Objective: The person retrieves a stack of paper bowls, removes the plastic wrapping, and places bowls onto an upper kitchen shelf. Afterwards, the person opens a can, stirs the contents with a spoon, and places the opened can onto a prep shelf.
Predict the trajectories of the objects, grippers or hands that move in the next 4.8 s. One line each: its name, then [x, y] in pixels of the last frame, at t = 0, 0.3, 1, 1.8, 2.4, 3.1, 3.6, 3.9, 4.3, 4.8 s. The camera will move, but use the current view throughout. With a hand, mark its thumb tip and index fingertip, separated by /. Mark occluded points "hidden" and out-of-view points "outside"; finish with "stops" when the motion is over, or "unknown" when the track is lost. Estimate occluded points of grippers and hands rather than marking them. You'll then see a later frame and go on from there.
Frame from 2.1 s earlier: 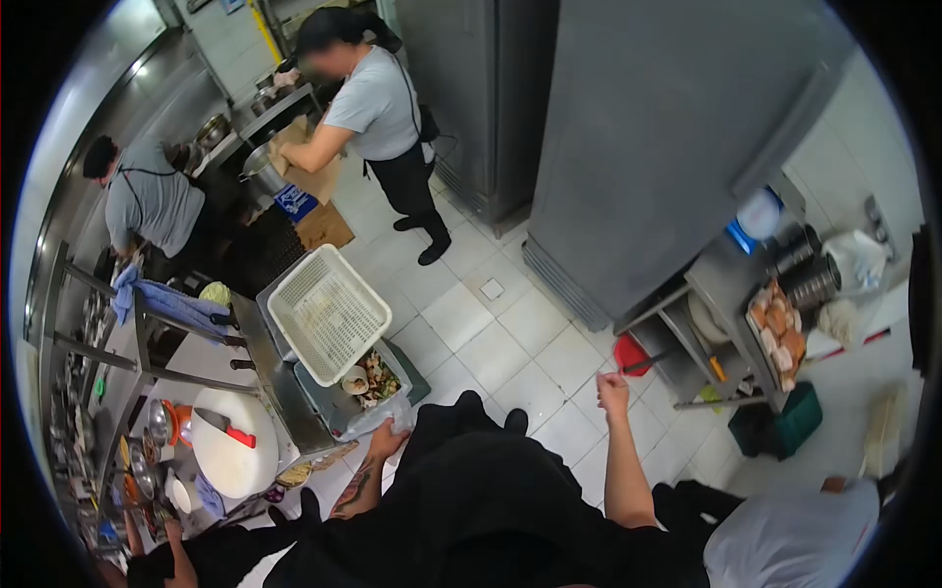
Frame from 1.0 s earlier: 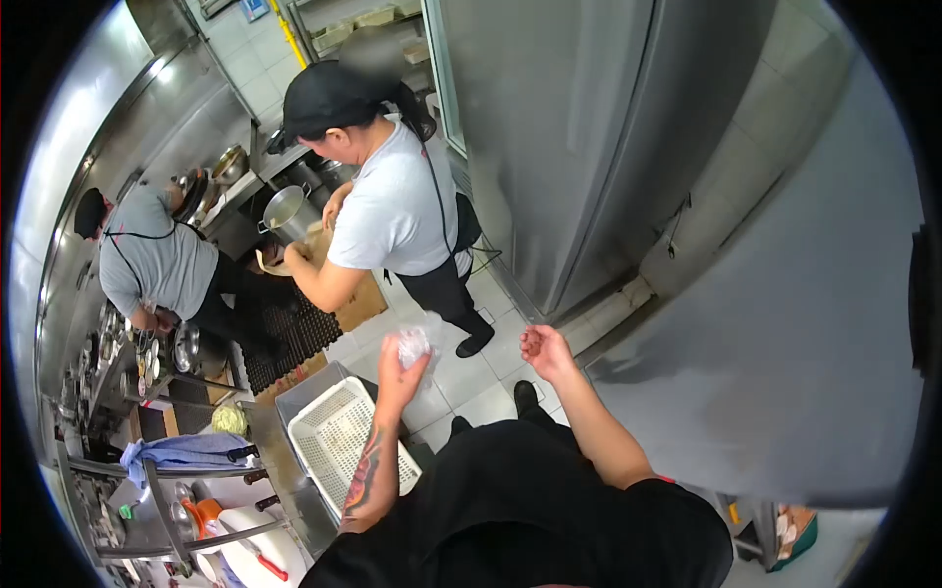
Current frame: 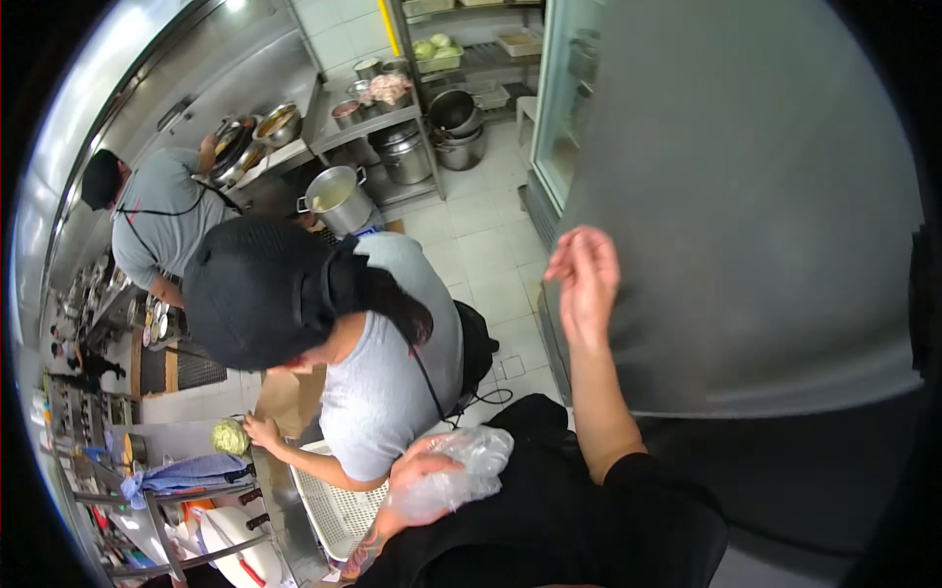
crumpled clear plastic wrapping: [453, 470] [433, 429] [406, 473] outside outside [338, 549] hidden hidden hidden hidden
left hand: [464, 489]/[454, 462] [456, 450]/[430, 418] [427, 482]/[399, 461] outside outside outside outside outside outside outside
right hand: [585, 238]/[580, 233] outside [472, 51]/[479, 45] [509, 403]/[510, 402] outside [342, 556]/[330, 535] [351, 540]/[352, 532] outside outside outside

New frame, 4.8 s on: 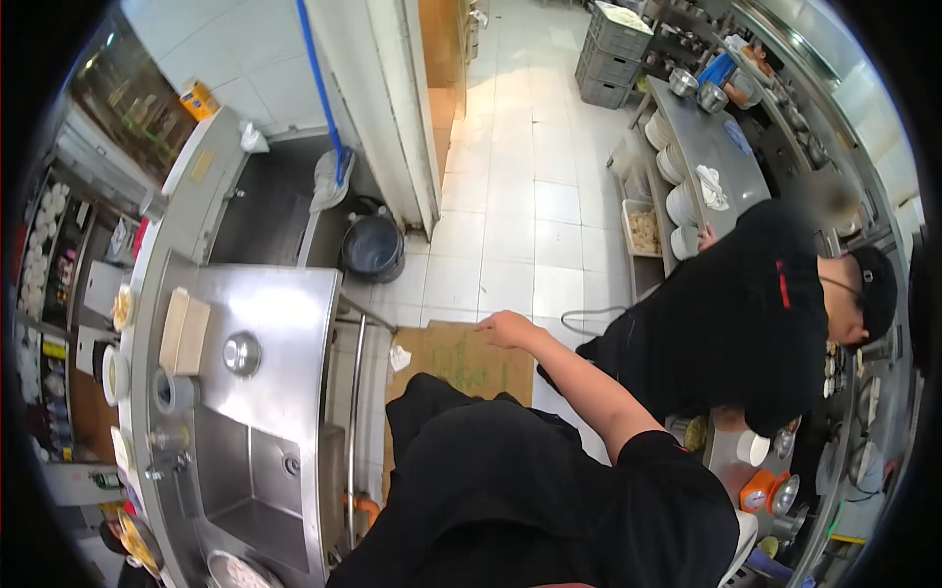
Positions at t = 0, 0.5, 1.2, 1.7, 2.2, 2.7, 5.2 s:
white cloth: [712, 187] [712, 187] [711, 186] [701, 140] hidden hidden hidden
left hand: [403, 474]/[398, 471] [390, 249]/[384, 244] [466, 183]/[457, 188] [486, 73]/[480, 77] [519, 61]/[515, 67] [506, 20]/[505, 23] unknown
right hand: [486, 340]/[480, 327] [577, 226]/[581, 224] [703, 188]/[714, 194] [687, 144]/[699, 147] [604, 28]/[606, 23] [552, 6]/[551, 5] unknown

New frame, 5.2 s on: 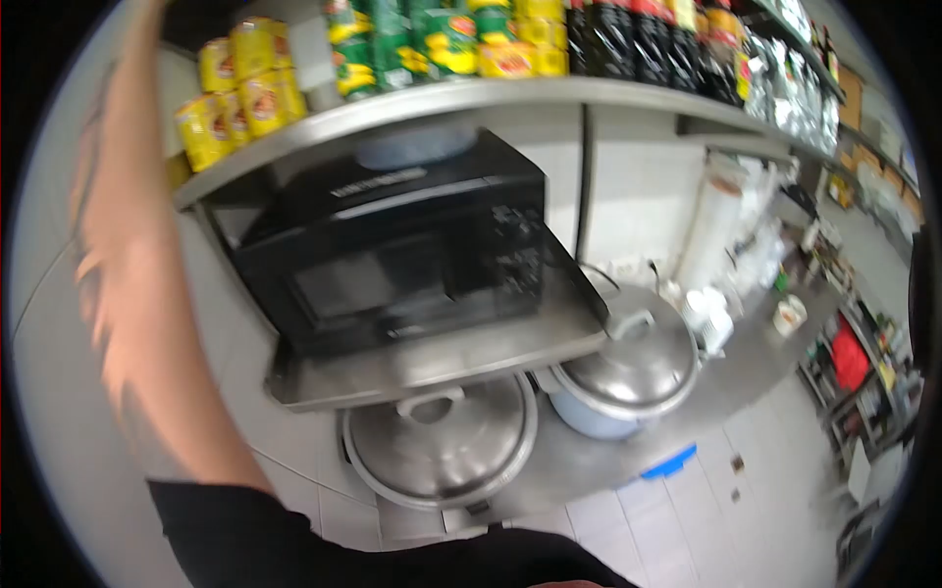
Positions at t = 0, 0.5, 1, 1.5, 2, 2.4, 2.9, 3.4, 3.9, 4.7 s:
metal can of dark paste: hidden hidden [616, 523] [577, 483] [579, 482] [576, 482] [580, 469] [580, 454] stops
round translucent plastic lid: hidden hidden [619, 518] [579, 477] [580, 475] [578, 476] [582, 464] [597, 463] [604, 455] [608, 454]

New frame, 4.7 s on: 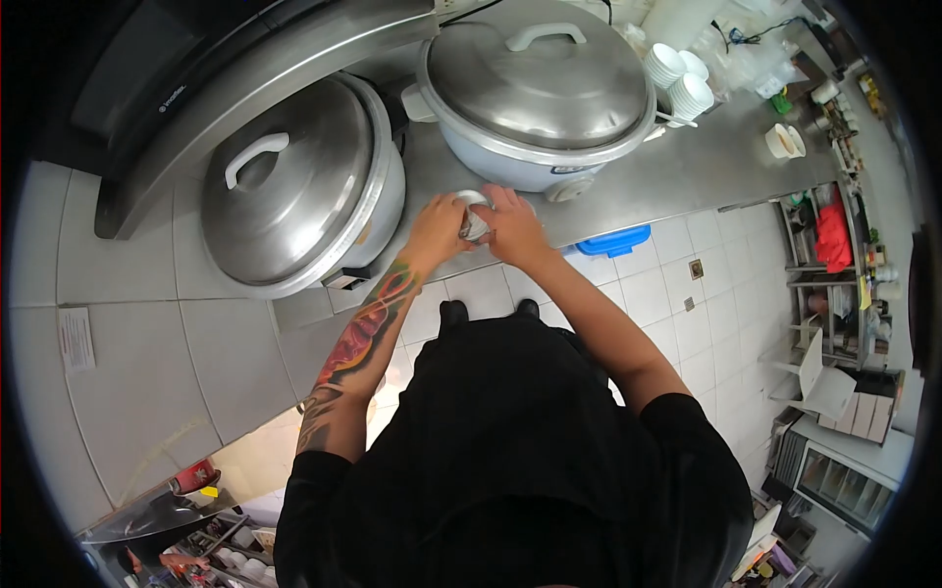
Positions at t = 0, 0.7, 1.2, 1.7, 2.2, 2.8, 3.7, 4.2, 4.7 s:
metal can of dark paste: [471, 218] [469, 217] [467, 219] [468, 216] [465, 217] [456, 231] [464, 226] stops
metal pull-tab can lid: [471, 213] [469, 211] [467, 212] [468, 210] [465, 213] [456, 228] [462, 225] [467, 226] [483, 227]
left hand: [470, 244]/[463, 216] [467, 234]/[460, 211] [472, 241]/[463, 210] [467, 231]/[463, 217] [471, 241]/[454, 222] [477, 260]/[415, 217] [487, 242]/[444, 195] [485, 236]/[447, 198] [490, 237]/[452, 198]
right hand: [484, 234]/[471, 197] [472, 232]/[481, 176] [473, 226]/[481, 180] [474, 231]/[475, 186] [487, 226]/[480, 188] [472, 234]/[480, 195] [454, 207]/[463, 206] [474, 210]/[482, 216] [492, 237]/[500, 241]

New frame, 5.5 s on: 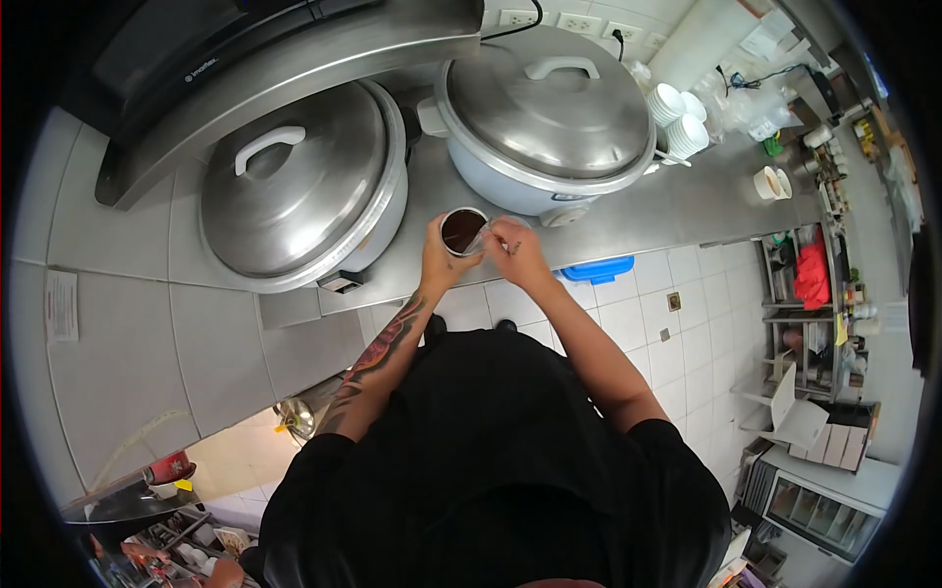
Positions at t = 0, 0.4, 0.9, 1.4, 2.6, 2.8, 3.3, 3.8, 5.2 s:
metal pull-tab can lid: [478, 240] [483, 239] [482, 241] [483, 239] [488, 241] [488, 240] [489, 242] [490, 238] [584, 275]
left hand: [482, 248]/[447, 211] [486, 252]/[450, 213] [485, 256]/[454, 218] [497, 266]/[480, 234] [479, 251]/[465, 199] [477, 246]/[459, 198] [479, 262]/[455, 193] [476, 251]/[452, 197] [530, 260]/[529, 246]
right hand: [487, 231]/[493, 237] [492, 224]/[500, 235] [490, 222]/[505, 235] [493, 203]/[505, 225] [493, 242]/[490, 255] [493, 244]/[491, 255] [491, 236]/[492, 248] [496, 240]/[497, 249] [583, 297]/[581, 297]

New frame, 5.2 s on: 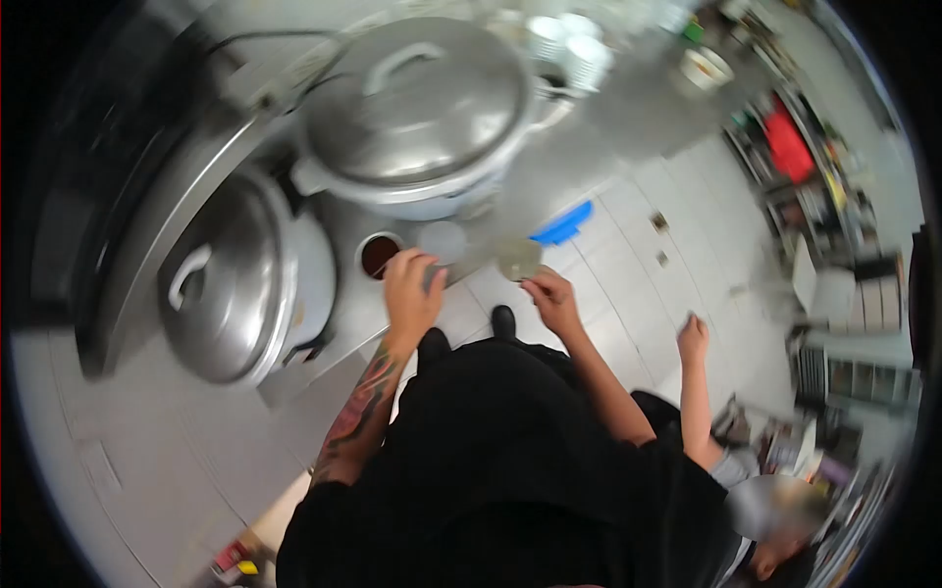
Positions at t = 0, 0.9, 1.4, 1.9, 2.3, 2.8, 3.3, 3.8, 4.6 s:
metal pull-tab can lid: [517, 257] [556, 316] [571, 310] [588, 303] [580, 302] [568, 300] [534, 291] [542, 292] [605, 305]
metal spoon: hidden [706, 297] [717, 271] [363, 257] [370, 248] [372, 244] [374, 241] [368, 252] [366, 260]
left hand: [447, 271]/[439, 259] [706, 327]/[692, 316] [696, 297]/[694, 300] [346, 296]/[349, 283] [346, 273]/[350, 269] [370, 270]/[370, 266] [371, 268]/[374, 259] [431, 282]/[394, 272] [420, 259]/[356, 237]
right hand: [524, 280]/[523, 280] [627, 321]/[639, 313] [618, 312]/[615, 310] [591, 314]/[590, 314] [580, 314]/[580, 315] [571, 311]/[570, 312] [541, 307]/[542, 307] [545, 312]/[545, 311] [604, 318]/[602, 324]

